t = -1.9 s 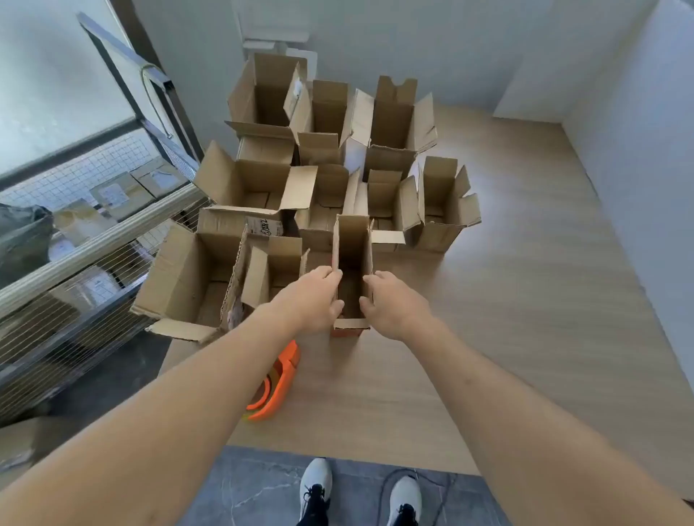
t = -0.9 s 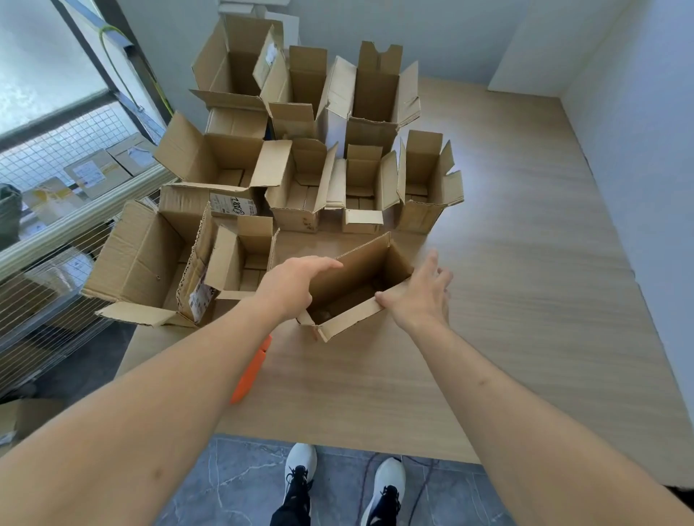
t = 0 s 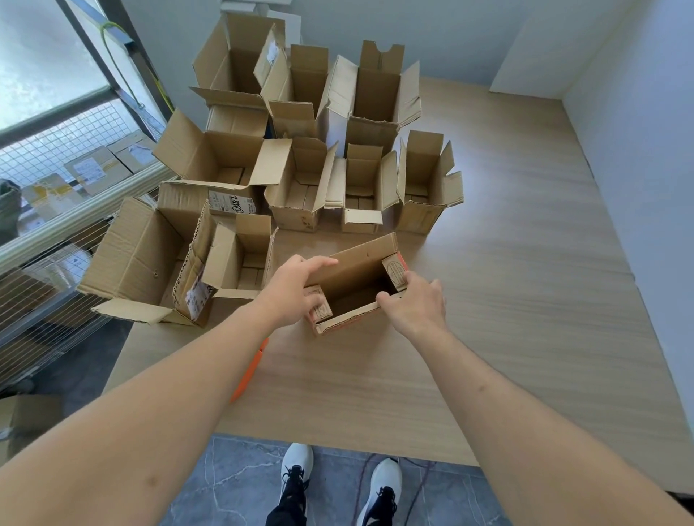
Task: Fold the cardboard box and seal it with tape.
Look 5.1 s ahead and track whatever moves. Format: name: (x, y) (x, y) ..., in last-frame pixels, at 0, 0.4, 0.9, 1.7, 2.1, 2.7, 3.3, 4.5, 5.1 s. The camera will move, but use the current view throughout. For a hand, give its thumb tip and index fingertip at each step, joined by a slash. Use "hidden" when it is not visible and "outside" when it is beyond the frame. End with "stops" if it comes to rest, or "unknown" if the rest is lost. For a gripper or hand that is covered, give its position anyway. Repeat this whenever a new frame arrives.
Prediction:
small cardboard box with orange print: (355, 286) (363, 293) (370, 302) (354, 326) (328, 329) (321, 337) (317, 352) (371, 339) (371, 339)
orange tape dispenser with tape roll: (249, 371) (249, 371) (249, 371) (249, 371) (249, 371) (243, 347) (236, 357) (306, 311) (307, 314)
left hand: (321, 297)/(335, 259) (323, 286)/(337, 269) (342, 287)/(347, 274) (325, 315)/(336, 292) (306, 320)/(312, 295) (249, 368)/(222, 334) (232, 399)/(235, 340) (279, 336)/(329, 317) (298, 344)/(328, 317)
right hand: (385, 290)/(404, 274) (359, 298)/(385, 294) (377, 299)/(409, 296) (372, 315)/(399, 299) (348, 315)/(356, 289) (343, 307)/(350, 283) (342, 314)/(350, 288) (343, 294)/(329, 261) (329, 292)/(332, 295)

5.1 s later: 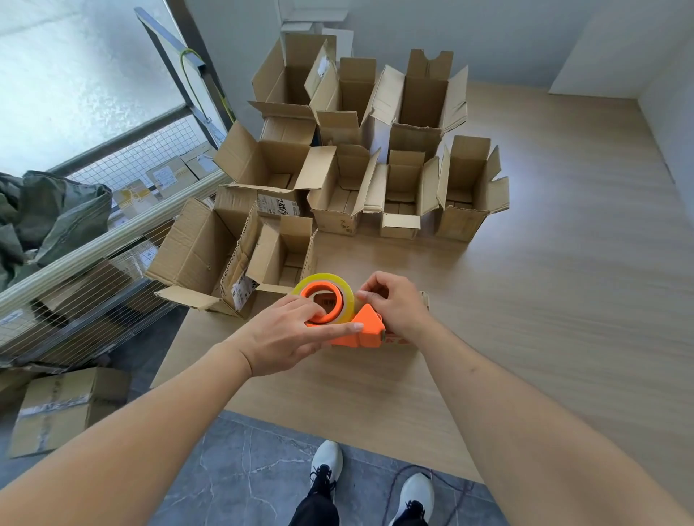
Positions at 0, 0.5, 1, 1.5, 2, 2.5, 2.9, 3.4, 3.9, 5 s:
small cardboard box with orange print: (393, 329) (393, 329) (393, 329) (393, 329) (393, 329) (393, 329) (398, 347) (380, 339) (357, 343) (378, 346)
orange tape dispenser with tape roll: (338, 312) (332, 308) (363, 314) (368, 318) (367, 316) (370, 324) (372, 329) (302, 336) (255, 359) (257, 367)
left hand: (326, 339)/(355, 315) (315, 324)/(346, 295) (358, 295)/(383, 270) (374, 299)/(397, 277) (372, 298)/(390, 274) (376, 304)/(394, 279) (379, 310)/(395, 283) (318, 308)/(335, 291) (268, 335)/(288, 314) (271, 348)/(293, 336)
right hand: (360, 292)/(363, 296) (427, 291)/(429, 298) (438, 304)/(438, 310) (441, 299)/(439, 305) (443, 300)/(439, 303) (427, 314)/(435, 314) (411, 304)/(419, 302) (418, 304)/(424, 308) (409, 309)/(414, 311) (442, 322)/(445, 323)

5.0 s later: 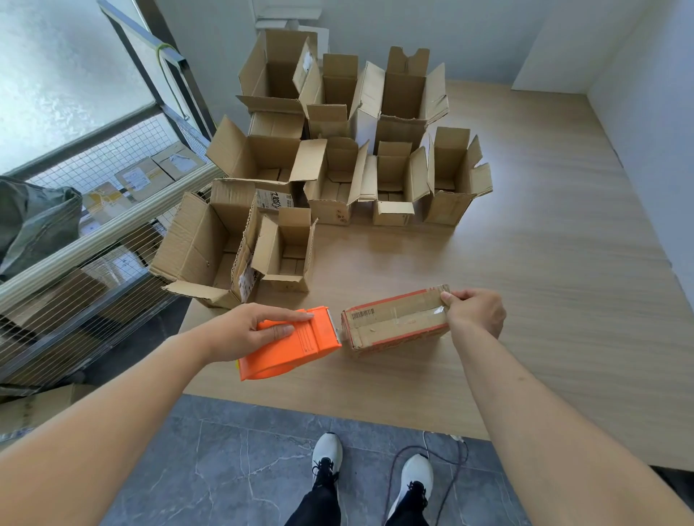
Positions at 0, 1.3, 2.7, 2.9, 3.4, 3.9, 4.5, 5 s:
small cardboard box with orange print: (396, 319) (406, 317) (411, 290) (421, 284) (428, 285) stops
orange tape dispenser with tape roll: (290, 344) (296, 348) (301, 336) (316, 330) (343, 297) (360, 291) (366, 284) (365, 277)
left hand: (294, 329)/(314, 316) (301, 331)/(321, 321) (300, 331)/(306, 285) (308, 338)/(314, 283) (335, 327)/(343, 258) (348, 321)/(359, 255) (350, 316)/(363, 251) (349, 306)/(369, 250)
right hand: (445, 295)/(448, 297) (351, 317)/(371, 301) (377, 345)/(376, 296) (392, 337)/(400, 283) (413, 295)/(390, 282) (392, 278)/(380, 254) (397, 258)/(391, 249) (382, 296)/(388, 295)

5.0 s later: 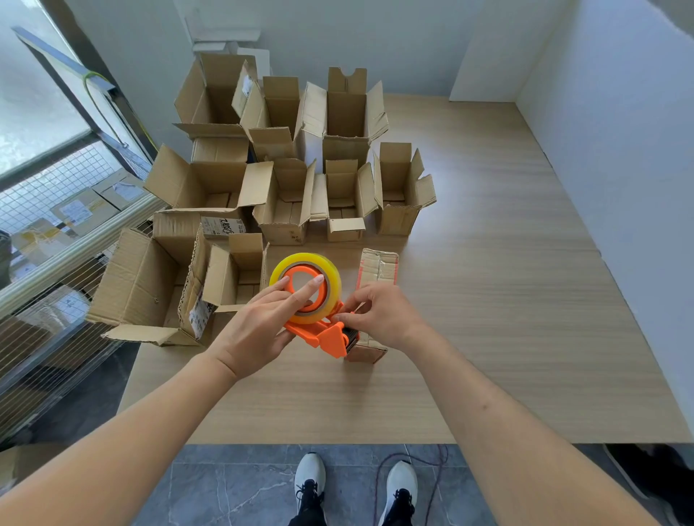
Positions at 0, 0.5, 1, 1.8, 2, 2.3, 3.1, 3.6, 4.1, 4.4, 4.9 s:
orange tape dispenser with tape roll: (314, 302) (314, 299) (316, 293) (324, 287) (320, 283) (323, 288) (325, 303) (316, 297) (329, 310) (340, 332) (337, 345)
left hand: (303, 332)/(315, 275) (306, 330)/(315, 271) (310, 324)/(322, 267) (313, 308)/(329, 292) (311, 305)/(325, 290) (310, 315)/(327, 298) (311, 331)/(328, 312) (306, 332)/(322, 303) (317, 343)/(334, 309) (322, 354)/(347, 317) (332, 346)/(355, 305)
right hand: (334, 317)/(341, 316) (329, 301)/(340, 291) (339, 287)/(348, 286) (353, 277)/(351, 286) (353, 282)/(349, 275) (348, 254)/(356, 275) (364, 279)/(358, 293) (380, 283)/(362, 288) (373, 298)/(373, 301) (376, 311)/(382, 315) (375, 331)/(376, 331)

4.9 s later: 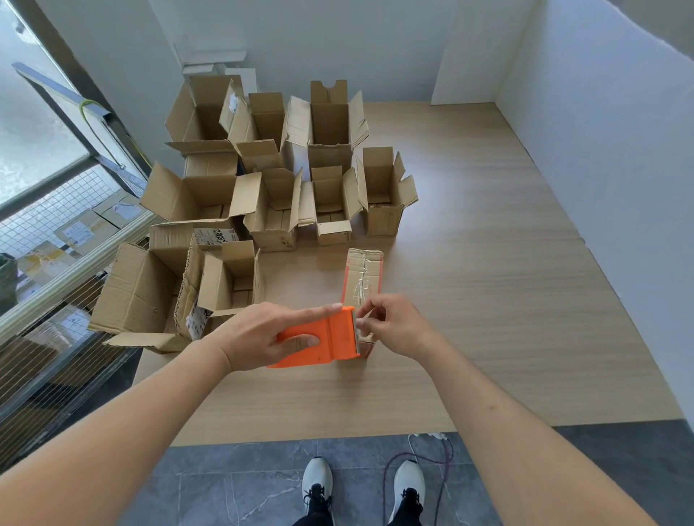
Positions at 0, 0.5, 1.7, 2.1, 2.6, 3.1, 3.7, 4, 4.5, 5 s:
small cardboard box with orange print: (361, 295) (361, 295) (368, 290) (368, 283) (364, 282) (367, 280) (374, 281) (374, 282) (369, 285) (358, 290)
orange tape dispenser with tape roll: (320, 336) (294, 341) (315, 331) (327, 334) (310, 339) (319, 343) (330, 328) (325, 337) (321, 331) (311, 311)
left hand: (315, 338)/(335, 299) (301, 341)/(324, 311) (322, 330)/(341, 306) (333, 331)/(345, 303) (323, 332)/(337, 308) (344, 321)/(347, 309) (354, 315)/(358, 298) (345, 314)/(345, 303) (328, 315)/(328, 292) (310, 307)/(306, 273)
right hand: (360, 324)/(360, 324) (378, 340)/(384, 341) (374, 343)/(374, 340) (391, 345)/(387, 340) (394, 345)/(386, 339) (390, 350)/(385, 342) (384, 348)/(383, 340) (390, 343)/(384, 339) (362, 334)/(377, 324) (367, 329)/(385, 303)

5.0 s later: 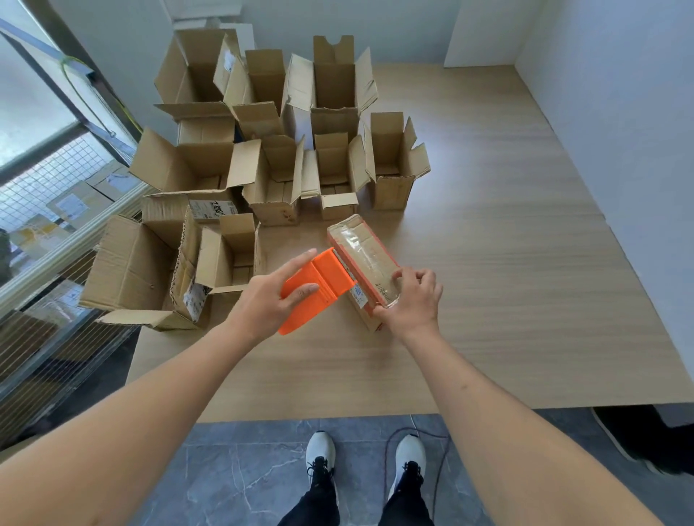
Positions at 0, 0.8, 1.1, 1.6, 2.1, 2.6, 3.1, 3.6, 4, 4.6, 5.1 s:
small cardboard box with orange print: (367, 267) (379, 295) (377, 288) (369, 261) stops
orange tape dispenser with tape roll: (316, 289) (282, 271) (287, 271) (305, 273) (311, 279) (311, 279) (315, 284) (312, 291) (313, 287) (313, 291) (305, 282)
left hand: (315, 284)/(311, 248) (280, 305)/(271, 240) (280, 301)/(274, 234) (294, 304)/(294, 237) (302, 308)/(302, 240) (302, 309)/(303, 239) (302, 313)/(305, 241) (300, 318)/(306, 250) (299, 312)/(308, 250) (298, 303)/(322, 263) (285, 293)/(307, 254)
right hand: (375, 308)/(395, 281) (332, 307)/(374, 274) (330, 320)/(366, 284) (358, 257)/(337, 225) (335, 255)/(330, 234) (339, 256)/(335, 246) (345, 253)/(342, 253) (341, 263)/(343, 268) (342, 267)/(335, 253) (355, 275)/(357, 277) (339, 264)/(350, 263)

